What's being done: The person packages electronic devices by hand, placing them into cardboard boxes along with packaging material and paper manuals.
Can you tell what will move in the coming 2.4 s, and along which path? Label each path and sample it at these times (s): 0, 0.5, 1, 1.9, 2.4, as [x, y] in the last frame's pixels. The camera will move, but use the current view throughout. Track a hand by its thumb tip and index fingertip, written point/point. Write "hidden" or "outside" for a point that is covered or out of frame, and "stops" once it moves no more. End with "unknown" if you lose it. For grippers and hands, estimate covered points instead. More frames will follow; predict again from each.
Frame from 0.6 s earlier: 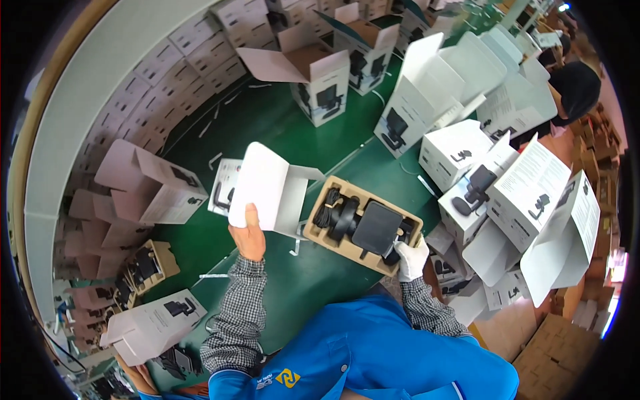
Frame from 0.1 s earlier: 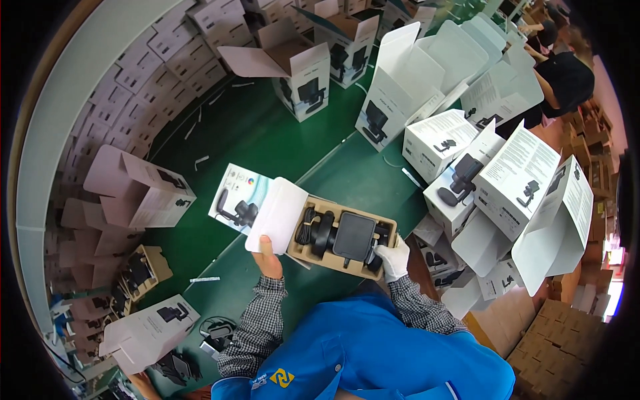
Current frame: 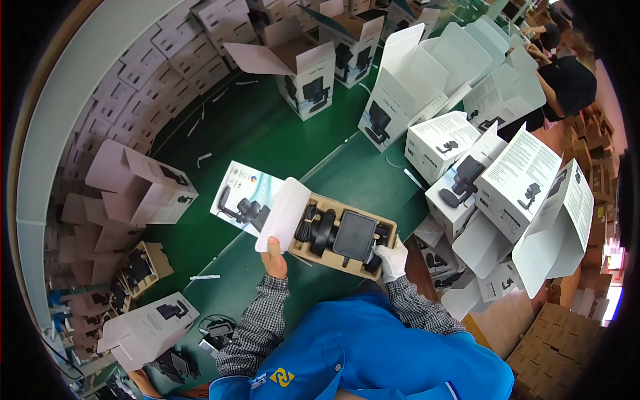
brown cardboard tray with black microphone parts: [342, 236] [311, 225] [299, 229] hidden hidden
left hand: [271, 239]/[265, 226] [276, 241]/[271, 230] [262, 245]/[261, 234] [267, 248]/[265, 238] [304, 261]/[300, 244]
right hand: [378, 249]/[382, 235] [347, 231]/[347, 222] [343, 207]/[342, 207] [296, 221]/[296, 228] [349, 235]/[353, 238]

